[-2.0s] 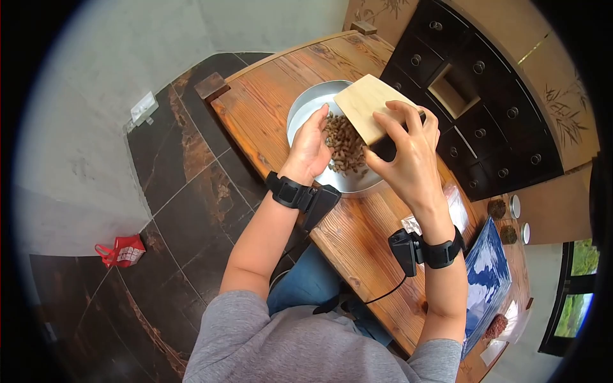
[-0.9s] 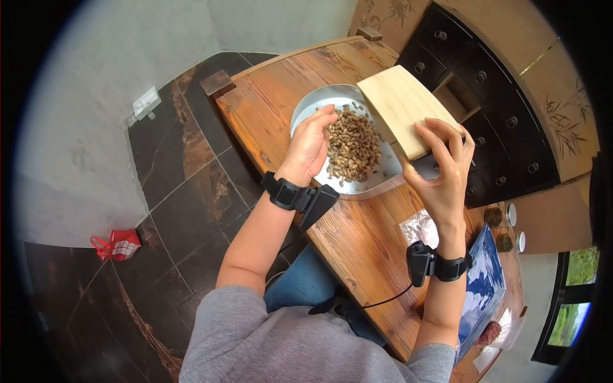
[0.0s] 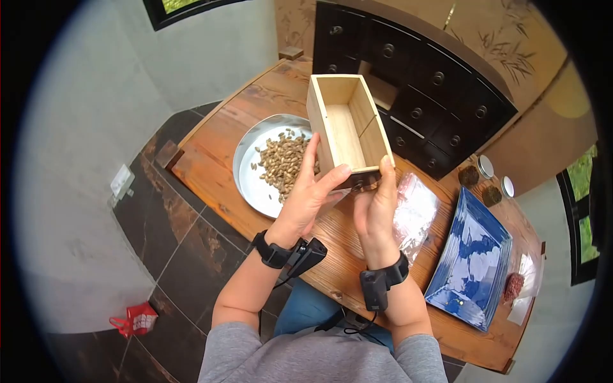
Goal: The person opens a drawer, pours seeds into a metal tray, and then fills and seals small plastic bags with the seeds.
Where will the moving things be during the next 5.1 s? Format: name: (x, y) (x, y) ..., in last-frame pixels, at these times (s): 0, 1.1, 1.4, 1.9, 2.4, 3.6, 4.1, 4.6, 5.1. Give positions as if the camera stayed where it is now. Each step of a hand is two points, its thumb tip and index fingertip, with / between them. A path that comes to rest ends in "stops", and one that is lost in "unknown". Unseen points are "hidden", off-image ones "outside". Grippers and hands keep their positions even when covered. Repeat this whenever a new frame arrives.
dark-fronted wooden drawer: (349, 129) (369, 113) (366, 110) (369, 95) (371, 87) stops
left hand: (347, 167)/(317, 141) (338, 101)/(343, 109) (337, 95)/(339, 104) (359, 93)/(344, 91) (375, 88)/(338, 93) (410, 126)/(414, 130) (408, 138)/(410, 140) unknown
right hand: (390, 159)/(377, 150) (414, 171)/(413, 159) (411, 169)/(408, 165) (415, 169)/(411, 166) (390, 219)/(386, 215) (374, 233)/(368, 231) (370, 235)/(363, 237) stops

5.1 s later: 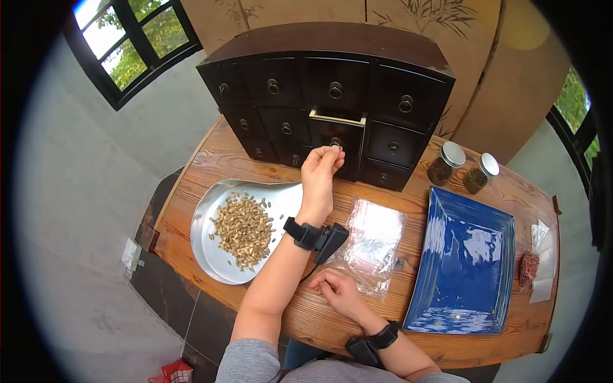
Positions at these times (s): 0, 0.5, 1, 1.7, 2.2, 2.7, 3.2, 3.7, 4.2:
dark-fronted drawer of yellow herbs: (396, 146) (396, 146) (397, 144) (395, 164) (395, 165) (398, 146) stops
left hand: (334, 149)/(337, 148) (342, 145)/(344, 144) (395, 154)/(396, 156) (386, 189)/(386, 191) (386, 192)/(387, 194) (388, 167)/(387, 151) (244, 129)/(250, 134) (241, 125)/(244, 128) (236, 132)/(236, 134)

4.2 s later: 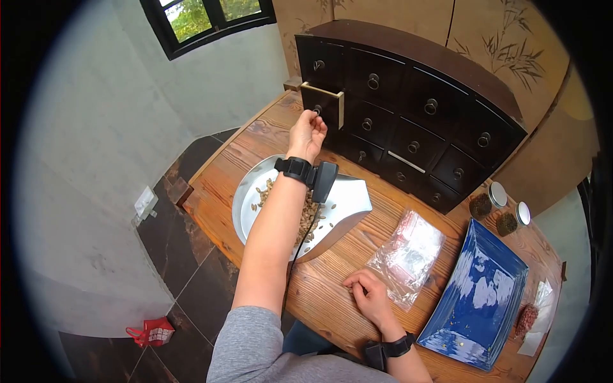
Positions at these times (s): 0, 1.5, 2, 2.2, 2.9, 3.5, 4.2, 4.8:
left hand: (313, 111)/(313, 113) (301, 126)/(304, 123) (318, 131)/(317, 120) (321, 136)/(320, 133) (321, 136)/(321, 133) (316, 140)/(317, 141) (324, 135)/(321, 133) (365, 159)/(364, 154)

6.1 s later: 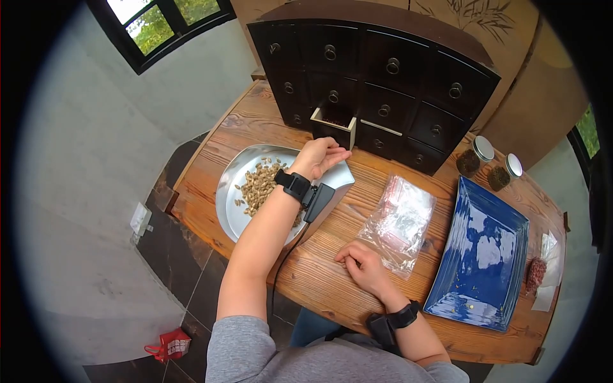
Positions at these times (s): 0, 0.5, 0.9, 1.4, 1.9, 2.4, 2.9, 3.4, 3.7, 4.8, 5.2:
left hand: (335, 142)/(338, 147) (340, 131)/(341, 133) (345, 132)/(345, 130) (375, 146)/(378, 145) (373, 141)/(375, 143) (370, 154)/(367, 154) (368, 160)/(365, 156) (374, 156)/(373, 147) (389, 156)/(394, 155) (414, 164)/(416, 169) (412, 170)/(415, 175)

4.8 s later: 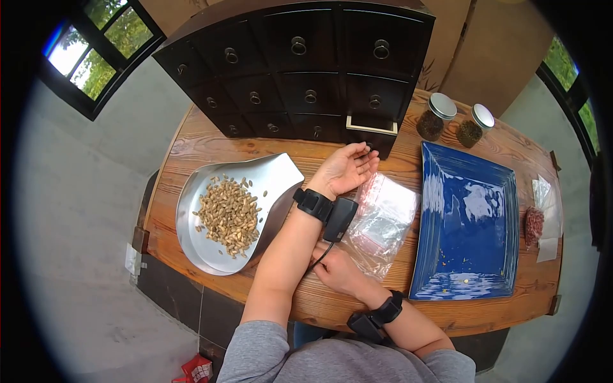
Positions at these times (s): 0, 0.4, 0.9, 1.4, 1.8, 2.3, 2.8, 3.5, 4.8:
metal tray with spout: (232, 214) (232, 214) (232, 214) (232, 214) (232, 214) (232, 214) (227, 219) (250, 226) (271, 256)
stack of clear plastic bags: (381, 222) (381, 222) (381, 222) (381, 222) (381, 222) (367, 253) (372, 281) (384, 263) (406, 234)
left hand: (362, 144)/(366, 149) (361, 152)/(367, 156) (359, 146)/(368, 138) (348, 145)/(358, 141) (366, 152)/(372, 149) (365, 211)/(360, 188) (278, 231)/(265, 209) (270, 271)/(272, 261) (400, 233)/(404, 232)
right hand: (317, 263)/(305, 253) (317, 265)/(305, 258) (317, 265)/(306, 259) (316, 264)/(303, 259) (316, 265)/(310, 265) (309, 290)/(301, 290) (375, 289)/(369, 277) (397, 270)/(387, 264) (401, 249)/(404, 245)

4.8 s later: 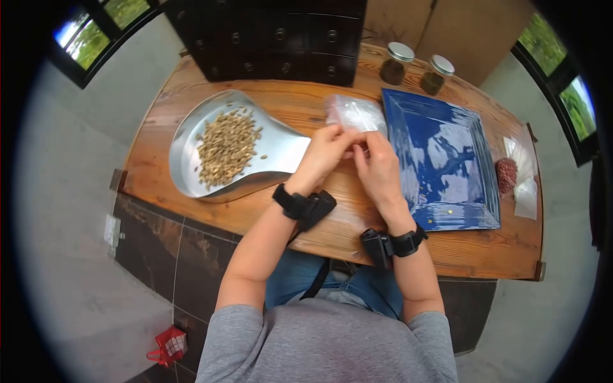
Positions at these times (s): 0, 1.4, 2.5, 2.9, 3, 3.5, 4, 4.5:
pile of seeds: (228, 147) (228, 147) (228, 147) (228, 147) (228, 147) (232, 145) (244, 148) (232, 143)
stack of clear plastic bags: (355, 118) (362, 131) (346, 132) stops
left hand: (354, 130)/(360, 136) (191, 158)/(184, 145) (406, 210)/(400, 190) (388, 192)/(387, 170) (349, 171)/(347, 143) (229, 156)/(214, 125) (226, 147)/(227, 137) (240, 185)/(247, 172)
right hand: (357, 148)/(360, 143) (371, 170)/(364, 165) (495, 213)/(500, 205) (497, 209)/(502, 202) (491, 200)/(495, 192) (358, 152)/(355, 145) (354, 158)/(352, 153) (344, 173)/(341, 159)

